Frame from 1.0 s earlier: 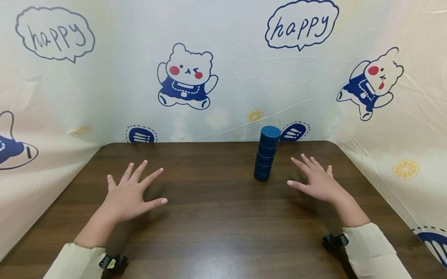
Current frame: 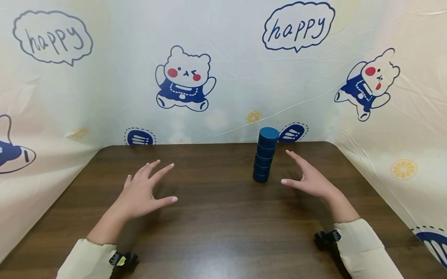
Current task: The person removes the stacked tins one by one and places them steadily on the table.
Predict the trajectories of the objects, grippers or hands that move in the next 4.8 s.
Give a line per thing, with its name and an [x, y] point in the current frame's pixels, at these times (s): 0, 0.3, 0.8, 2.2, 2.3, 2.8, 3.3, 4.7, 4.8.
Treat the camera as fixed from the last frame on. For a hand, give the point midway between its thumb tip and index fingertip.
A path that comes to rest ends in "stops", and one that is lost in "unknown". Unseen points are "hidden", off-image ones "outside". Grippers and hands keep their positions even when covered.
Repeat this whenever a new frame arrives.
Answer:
left hand: [168, 181] [171, 179] [176, 176] unknown

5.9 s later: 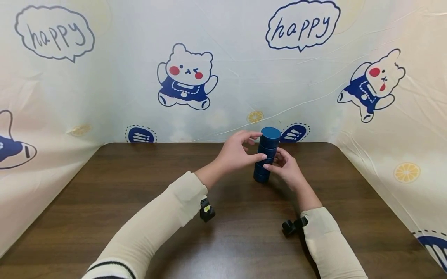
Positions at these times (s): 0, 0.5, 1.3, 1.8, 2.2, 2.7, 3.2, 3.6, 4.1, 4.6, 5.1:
round blue metal tin: [270, 137] [270, 137] [270, 137] [268, 137] [266, 138] [260, 139] [255, 140] [250, 142] [246, 145] [242, 150] [239, 155]
left hand: [258, 145] [263, 138] [265, 135] [262, 136] [260, 137] [254, 139] [248, 140] [244, 142] [240, 146] [236, 151] [233, 155]

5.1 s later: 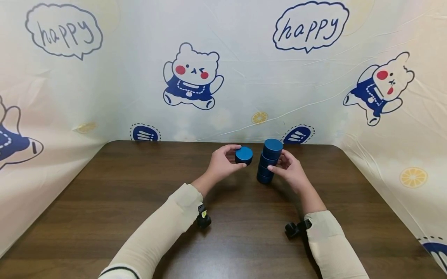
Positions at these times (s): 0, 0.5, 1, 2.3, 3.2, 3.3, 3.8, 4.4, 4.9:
round blue metal tin: [244, 156] [243, 159] [242, 162] [237, 166] stops
left hand: [237, 155] [234, 159] [232, 162] [228, 165] [227, 161] [227, 160] [227, 155] [235, 148] [242, 145]

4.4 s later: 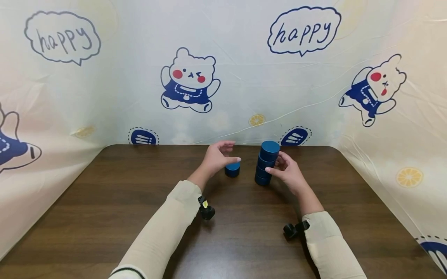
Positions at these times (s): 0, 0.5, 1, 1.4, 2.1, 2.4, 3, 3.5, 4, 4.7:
round blue metal tin: [270, 151] [270, 151] [270, 151] [270, 151] [270, 151] [270, 151] [270, 151] [267, 151] [265, 150] [260, 151]
left hand: [232, 151] [239, 147] [247, 147] [252, 147] [263, 146] [266, 147] [266, 148] [264, 148] [261, 148] [256, 149]

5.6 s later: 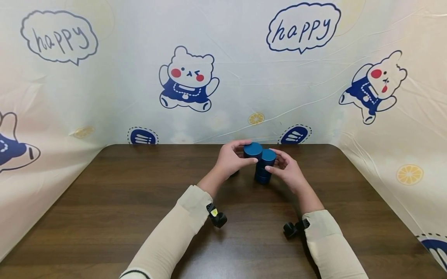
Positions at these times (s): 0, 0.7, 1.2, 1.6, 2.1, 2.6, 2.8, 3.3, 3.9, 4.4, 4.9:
round blue metal tin: [253, 152] [249, 154] [245, 157] [238, 158] [231, 157] [224, 157] [222, 157] [218, 157] [213, 159] [211, 163] [210, 167]
left hand: [248, 150] [244, 153] [241, 156] [233, 156] [225, 157] [219, 156] [217, 156] [213, 156] [207, 159] [206, 163] [205, 167]

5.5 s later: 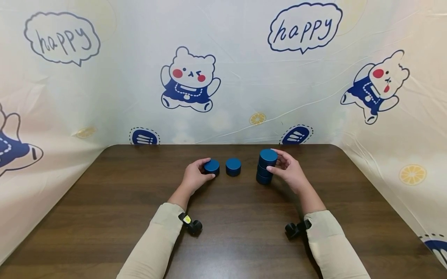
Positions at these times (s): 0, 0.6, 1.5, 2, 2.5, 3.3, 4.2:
left hand: [206, 167] [207, 163] [209, 158] [209, 158] [209, 156] [213, 155] [222, 157]

